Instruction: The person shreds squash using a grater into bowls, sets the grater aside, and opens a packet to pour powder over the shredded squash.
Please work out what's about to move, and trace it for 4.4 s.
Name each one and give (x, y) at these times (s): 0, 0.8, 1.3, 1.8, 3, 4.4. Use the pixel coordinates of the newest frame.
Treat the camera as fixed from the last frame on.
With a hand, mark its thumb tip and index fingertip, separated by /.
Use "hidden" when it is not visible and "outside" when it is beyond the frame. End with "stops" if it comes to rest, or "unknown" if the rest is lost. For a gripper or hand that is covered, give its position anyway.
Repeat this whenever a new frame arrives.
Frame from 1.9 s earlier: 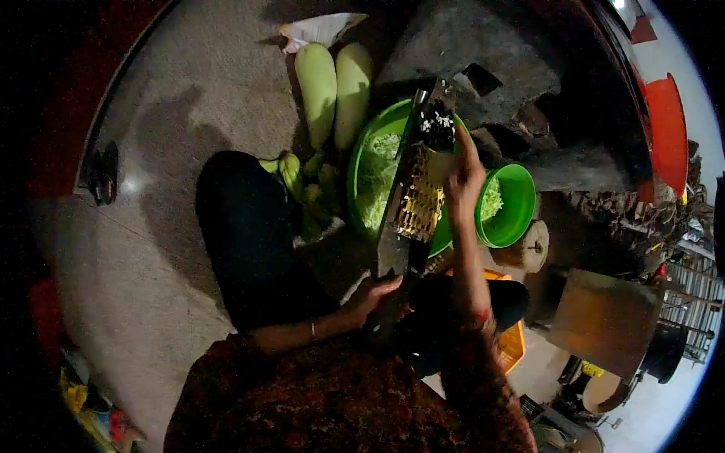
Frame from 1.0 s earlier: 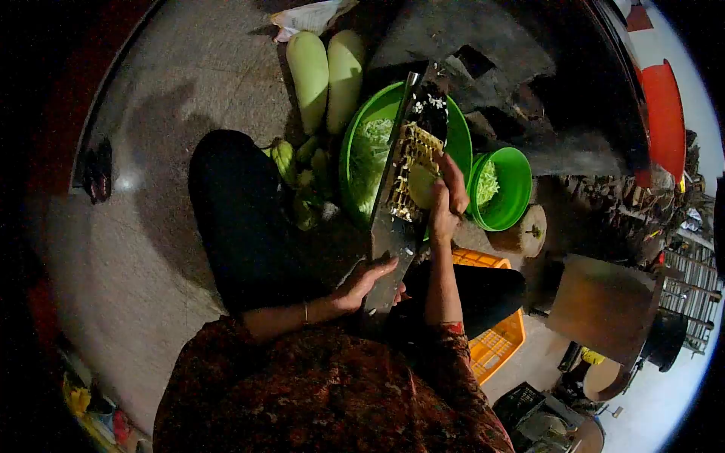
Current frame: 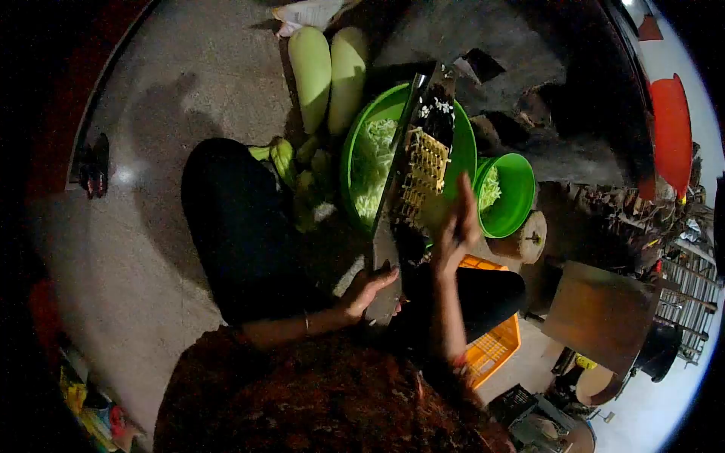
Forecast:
small piece of green squash: (436, 213) (427, 176) (420, 184) (422, 216) (427, 166) (418, 191)
right hand: (454, 202)/(463, 180) (435, 161)/(448, 134) (409, 186)/(425, 147) (435, 205)/(438, 179) (422, 153)/(434, 119) (399, 210)/(427, 147)

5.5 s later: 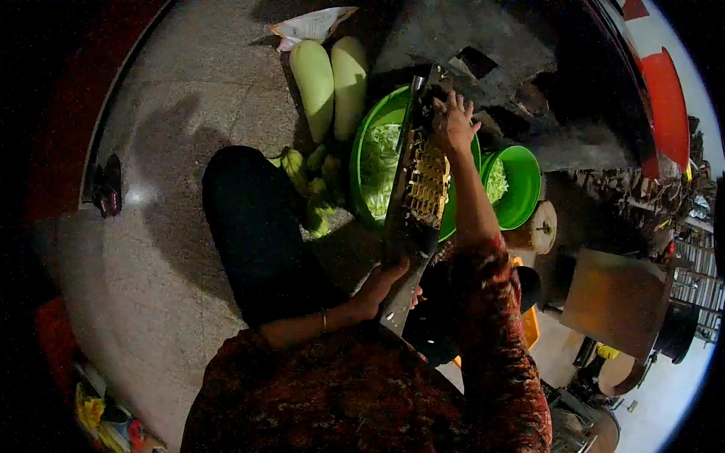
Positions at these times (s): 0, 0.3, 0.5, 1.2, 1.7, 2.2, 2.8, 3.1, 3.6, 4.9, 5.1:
wooden grater with brass plate: (421, 202) (418, 192) (420, 194) (422, 197) (417, 193) (415, 198) (419, 192) (421, 191) (416, 192) (419, 197) (396, 187)
small piece of green squash: (439, 127) (435, 200) (441, 160) (434, 188) (431, 165) (422, 178) (431, 185) (439, 194) hidden (560, 251) (546, 244)
left hand: (404, 263)/(417, 279) (402, 262)/(414, 273) (404, 258)/(419, 267) (405, 259)/(418, 275) (402, 260)/(415, 269) (406, 268)/(416, 272) (404, 259)/(416, 279) (404, 257)/(416, 276) (403, 258)/(410, 265) (393, 256)/(408, 265) (371, 247)/(390, 256)
right hand: (439, 112)/(452, 93) (436, 181)/(450, 157) (439, 133)/(452, 114) (432, 215)/(474, 159) (427, 148)/(435, 124) (408, 183)/(417, 141) (433, 190)/(442, 181) (426, 198)/(440, 180) (424, 163)/(433, 136) (566, 243)/(562, 244) (548, 240)/(548, 240)

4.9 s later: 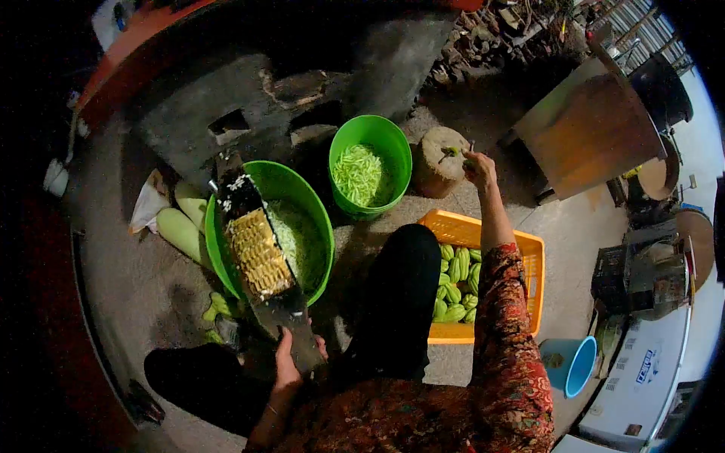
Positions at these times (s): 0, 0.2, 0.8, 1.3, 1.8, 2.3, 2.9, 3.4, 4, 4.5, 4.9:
wooden grater with brass plate: (264, 268) (263, 268) (266, 261) (268, 262) (264, 258) (257, 265) (276, 261) (265, 267) (250, 288) (233, 278) (228, 283)
left hand: (282, 327)/(309, 320) (281, 327)/(305, 319) (293, 322)/(312, 315) (295, 327)/(320, 327) (291, 324)/(318, 330) (283, 323)/(308, 323) (316, 307)/(336, 305) (306, 320)/(322, 320) (236, 361)/(283, 345) (230, 360)/(268, 348) (239, 366)/(270, 347)
right hand: (465, 150)/(464, 154) (461, 160)/(461, 159) (452, 157)/(457, 159) (259, 174)/(254, 168) (241, 185)/(240, 185) (285, 188)/(284, 186) (297, 220)/(298, 227) (308, 223)/(305, 222) (283, 285)/(279, 283) (273, 263)/(268, 246) (261, 229)/(262, 220)

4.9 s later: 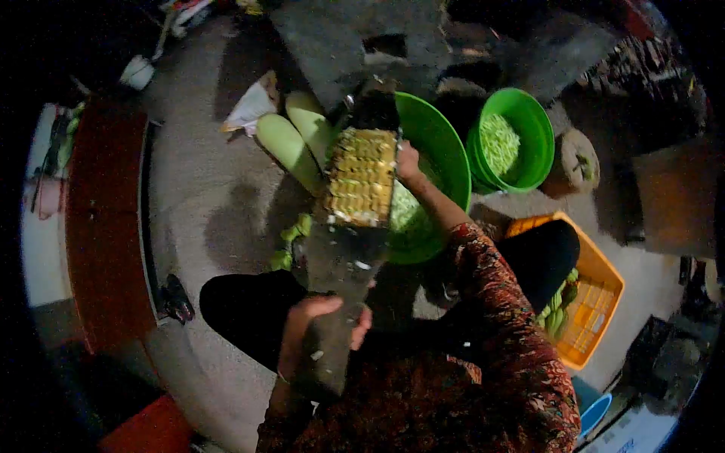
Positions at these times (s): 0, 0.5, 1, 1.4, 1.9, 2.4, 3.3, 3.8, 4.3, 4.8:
wooden grater with brass plate: (356, 206) (357, 203) (353, 209) (357, 201) (361, 198) (344, 202) (450, 108) (575, 252) (569, 284) (566, 275)
left hand: (336, 297)/(371, 285) (337, 294)/(373, 284) (326, 306)/(363, 296) (317, 290)/(349, 287) (338, 290)/(360, 290) (324, 290)/(339, 301) (438, 261)/(442, 250) (378, 196)/(394, 187) (396, 248)/(400, 240) (453, 290)/(452, 281)
right hand: (383, 160)/(387, 152) (377, 174)/(380, 162) (375, 171)/(378, 157) (420, 147)/(405, 160) (403, 157)/(402, 181) (403, 173)/(404, 172) (533, 153)/(493, 133) (586, 275)/(589, 258) (575, 300)/(572, 294) (607, 226)/(602, 219)

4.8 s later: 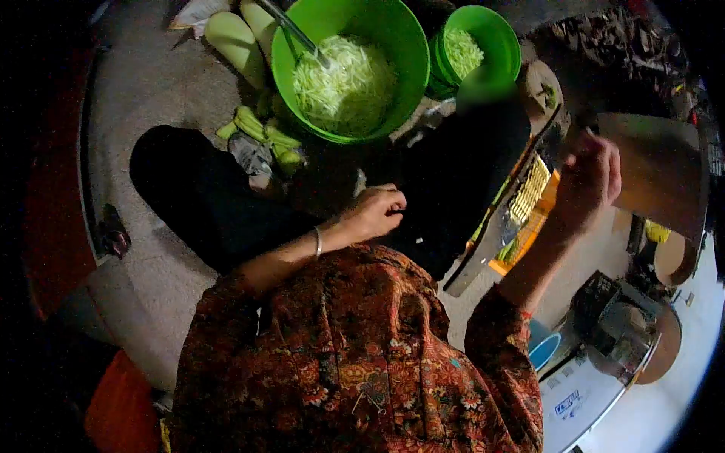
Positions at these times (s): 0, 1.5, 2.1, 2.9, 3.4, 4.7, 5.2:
white and yellow plastic packet: (197, 12) (197, 12) (197, 12) outside (123, 22) (340, 22) (360, 54)
left hand: (400, 217)/(397, 208) (387, 90)/(388, 84) (324, 65)/(325, 71) outside unknown
right hand: (595, 151)/(589, 142) (434, 46)/(431, 38) (421, 74)/(417, 58) (422, 119)/(412, 102) (391, 80)/(393, 64) (444, 51)/(403, 33) (426, 56)/(376, 39)

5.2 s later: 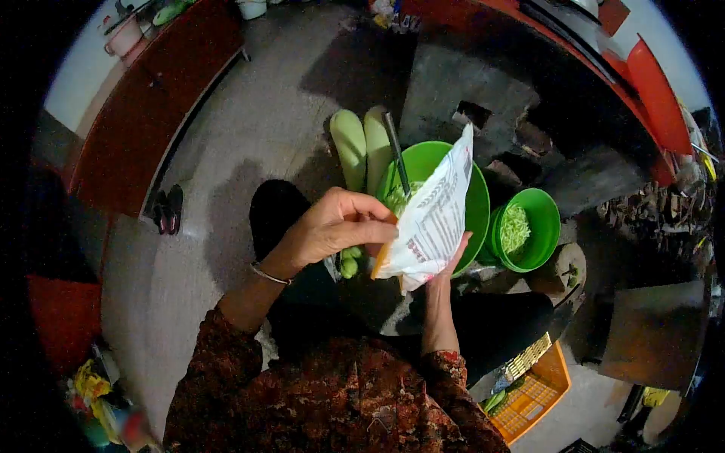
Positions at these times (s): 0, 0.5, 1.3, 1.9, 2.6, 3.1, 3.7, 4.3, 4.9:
white and yellow plastic packet: (431, 221) (384, 239) (371, 233) (368, 238) (368, 243) (363, 247) (388, 246) (380, 257) (434, 212)
left hand: (385, 232)/(393, 230) (372, 239)/(371, 247) (374, 251)/(377, 255) (364, 273)/(365, 261) (367, 288)/(368, 274) (364, 292)/(376, 301) (373, 289)/(370, 291) (343, 299)/(353, 277) (393, 202)/(406, 196)
right hand: (473, 232)/(445, 208) (436, 228)/(442, 221) (385, 262)/(381, 262) (377, 274)/(372, 272) (370, 282)/(366, 283) (385, 292)/(378, 290) (435, 264)/(435, 267) (430, 277)/(433, 276) (457, 253)/(433, 249)

